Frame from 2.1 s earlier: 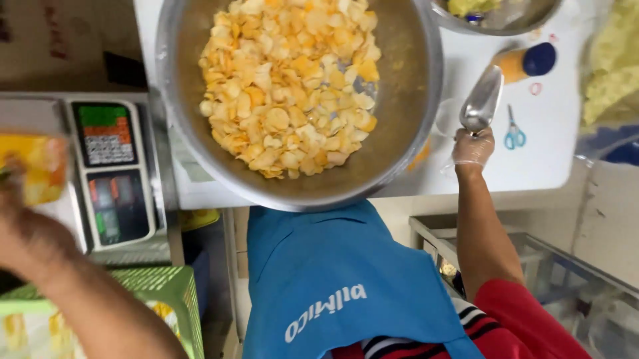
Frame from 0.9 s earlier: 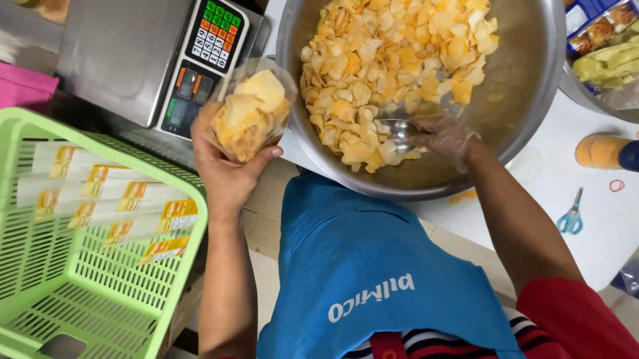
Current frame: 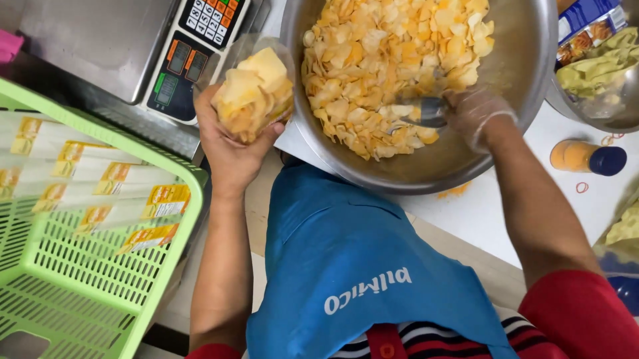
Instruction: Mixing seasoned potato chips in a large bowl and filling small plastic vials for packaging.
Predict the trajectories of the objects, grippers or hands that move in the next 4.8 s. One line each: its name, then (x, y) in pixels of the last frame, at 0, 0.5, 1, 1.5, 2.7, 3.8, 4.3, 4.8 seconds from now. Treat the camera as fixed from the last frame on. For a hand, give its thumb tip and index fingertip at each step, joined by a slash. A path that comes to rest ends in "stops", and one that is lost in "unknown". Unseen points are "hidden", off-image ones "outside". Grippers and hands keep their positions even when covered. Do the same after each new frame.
metal scoop: (421, 112) (392, 137) (402, 66) (424, 113) (466, 38) (347, 61) (345, 39) (366, 10)
clear chip pouch with yellow label: (252, 92) (279, 90) (363, 96) (314, 77) (375, 73) (480, 79) (471, 66) (436, 75)
left hand: (284, 122)/(224, 82) (301, 123)/(248, 74) (366, 126)/(339, 57) (331, 115)/(286, 48) (365, 112)/(342, 32) (454, 148)/(469, 10) (452, 125)/outside (441, 143)/outside
right hand: (446, 118)/(443, 101) (411, 137)/(409, 136) (460, 63)/(440, 25) (453, 120)/(451, 115) (532, 41)/(533, 6) (392, 131)/(396, 121) (395, 142)/(406, 135) (385, 128)/(403, 127)

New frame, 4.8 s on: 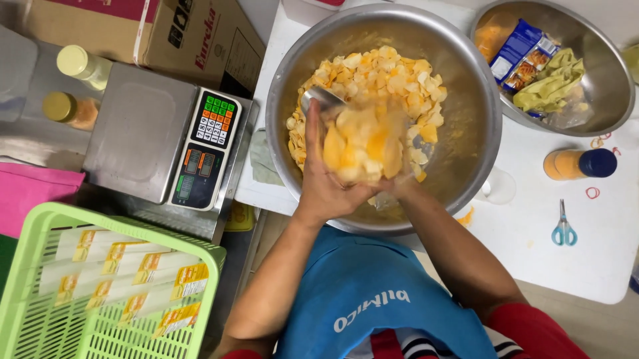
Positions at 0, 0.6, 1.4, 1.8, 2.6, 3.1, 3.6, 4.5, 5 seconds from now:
metal scoop: (321, 100) (353, 139) (404, 129) (399, 125) (404, 125) (381, 109) (314, 89) (170, 96) (179, 94)
clear chip pouch with yellow label: (364, 142) (212, 124) (98, 112) (90, 90) (90, 100) (93, 94) (108, 96) (83, 108) (70, 113)
left hand: (388, 188)/(310, 102) (266, 151)/(191, 100) (146, 122)/(71, 113) (136, 109)/(59, 94) (138, 104)/(88, 105) (144, 106)/(69, 107) (144, 110)/(69, 105) (145, 123)/(75, 107) (129, 117)/(64, 115)
right hand: (360, 182)/(377, 178) (368, 158)/(374, 153) (411, 154)/(412, 155) (407, 151)/(407, 146) (410, 151)/(413, 150) (391, 136)/(392, 134) (329, 107)/(335, 116) (190, 101)/(191, 87) (201, 99)/(196, 88)

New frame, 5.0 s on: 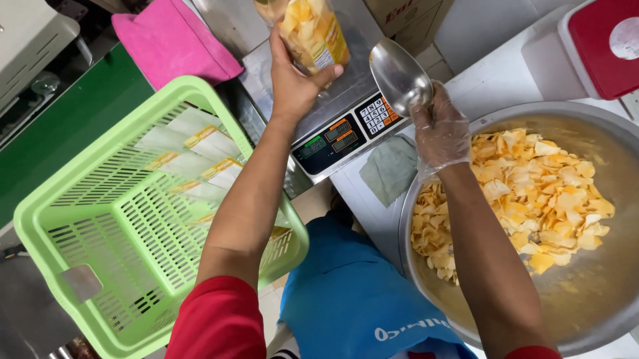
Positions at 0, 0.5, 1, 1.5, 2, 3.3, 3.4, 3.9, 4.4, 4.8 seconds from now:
metal scoop: (400, 78) (424, 96) (516, 207) (524, 253) (466, 234) outside (580, 346) (611, 283) (589, 297) (563, 293)
clear chip pouch with yellow label: (312, 35) (311, 35) (314, 34) (123, 190) (107, 202) hidden hidden (124, 228) stops
clear chip pouch with yellow label: hidden hidden hidden (228, 252) (228, 252) (362, 263) (414, 272) (494, 308) (478, 322) (434, 276)
clear plastic cup: hidden hidden hidden hidden hidden (558, 347) (558, 347) (507, 291) (546, 340) (496, 298)
left hand: (342, 66)/(289, 18) (338, 55)/(285, 19) (338, 55)/(283, 17) (139, 219)/(62, 219) (90, 221)/(37, 213) (405, 338)/(410, 338) (434, 351)/(438, 353) outside outside/(566, 312) (489, 333)/(490, 247)
right hand: (417, 101)/(421, 84) (439, 121)/(439, 103) (521, 241)/(516, 235) (521, 276)/(522, 279) (466, 262)/(474, 244) outside/(551, 357) outside/(541, 353) (548, 308)/(575, 311) (547, 327)/(558, 323) (562, 320)/(559, 310)

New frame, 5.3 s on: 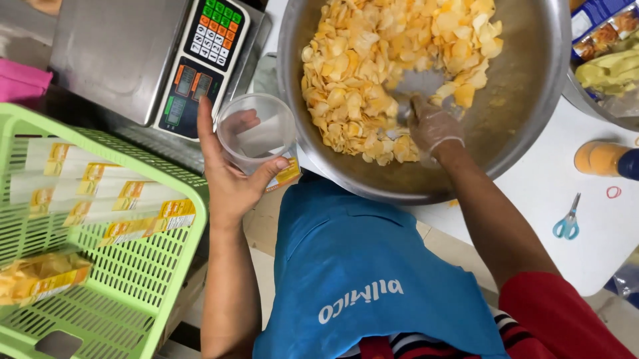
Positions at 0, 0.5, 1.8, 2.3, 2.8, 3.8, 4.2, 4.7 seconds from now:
metal scoop: (401, 108) (365, 143) (487, 74) (389, 101) (382, 105) (477, 45) (484, 7) (362, 14)
clear chip pouch with yellow label: (268, 160) (265, 146) (382, 109) (311, 104) (293, 108) (398, 86) (397, 112) (313, 112)
clear plastic cup: (256, 130) (259, 125) (396, 92) (324, 72) (297, 81) (418, 70) (421, 103) (324, 90)
left hand: (292, 162)/(194, 100) (295, 152)/(199, 94) (395, 126)/(365, 57) (342, 114)/(255, 45) (321, 117)/(229, 55) (422, 104)/(376, 20) (416, 140)/(387, 48) (333, 148)/(267, 74)
right hand: (407, 123)/(413, 104) (372, 153)/(365, 145) (526, 102)/(529, 71) (393, 107)/(394, 88) (410, 119)/(407, 94) (533, 55)/(541, 9) (464, 95)/(477, 63) (354, 94)/(358, 82)

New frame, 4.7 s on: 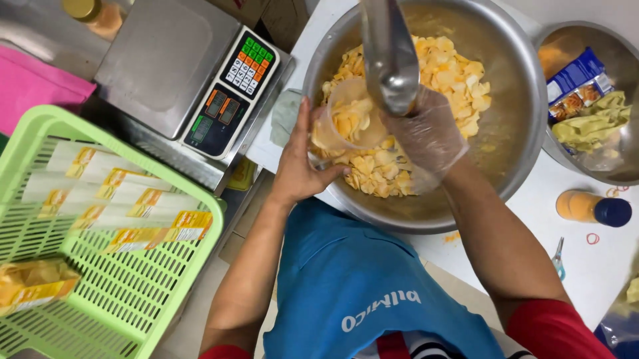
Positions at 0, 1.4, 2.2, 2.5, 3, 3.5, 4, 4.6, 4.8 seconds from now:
metal scoop: (389, 58) (416, 145) (407, 138) (444, 112) (489, 73) (394, 75) (404, 62) (399, 76) (442, 73)
clear chip pouch with yellow label: (332, 138) (305, 139) (310, 131) (372, 133) (378, 134) (330, 144) (320, 140) (317, 148) (314, 142)
clear plastic cup: (353, 114) (313, 119) (330, 113) (405, 125) (413, 117) (371, 130) (364, 127) (365, 139) (383, 126)
left hand: (351, 167)/(305, 97) (327, 156)/(274, 110) (327, 148)/(281, 102) (375, 151)/(350, 95) (387, 158)/(363, 97) (339, 171)/(310, 111) (340, 171)/(290, 114) (331, 168)/(285, 118) (327, 167)/(282, 119)
right hand: (377, 120)/(381, 111) (424, 162)/(435, 159) (441, 155)/(431, 144) (491, 123)/(491, 92) (522, 102)/(523, 76) (388, 126)/(391, 112) (384, 128)/(384, 110) (393, 133)/(390, 117) (433, 127)/(419, 115)

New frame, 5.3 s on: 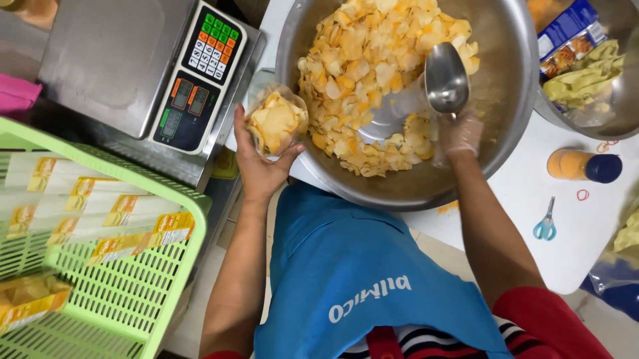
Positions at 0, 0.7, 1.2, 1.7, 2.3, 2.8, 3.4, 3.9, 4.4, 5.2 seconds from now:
metal scoop: (446, 80) (348, 152) (420, 117) (410, 95) (408, 144) (405, 137) (395, 132) (394, 131) (393, 132) (387, 132)
clear chip pouch with yellow label: (276, 120) (286, 122) (329, 116) (340, 110) (280, 77) outside outside (61, 1) (65, 10) outside
clear plastic cup: (411, 102) (429, 107) stops
left hand: (303, 145)/(233, 104) (305, 145)/(243, 102) (321, 143)/(291, 83) (336, 143)/(301, 79) (293, 113)/(238, 48) (149, 12)/outside (115, 23)/outside (97, 14)/outside (95, 15)/outside outside
right hand: (439, 114)/(444, 116) (366, 158)/(365, 155) (457, 126)/(451, 88) (453, 111)/(447, 67) (434, 157)/(427, 149) (420, 156)/(416, 147) (407, 153)/(406, 148) (407, 154)/(408, 158) (406, 152)/(407, 152) (400, 145)/(406, 138)

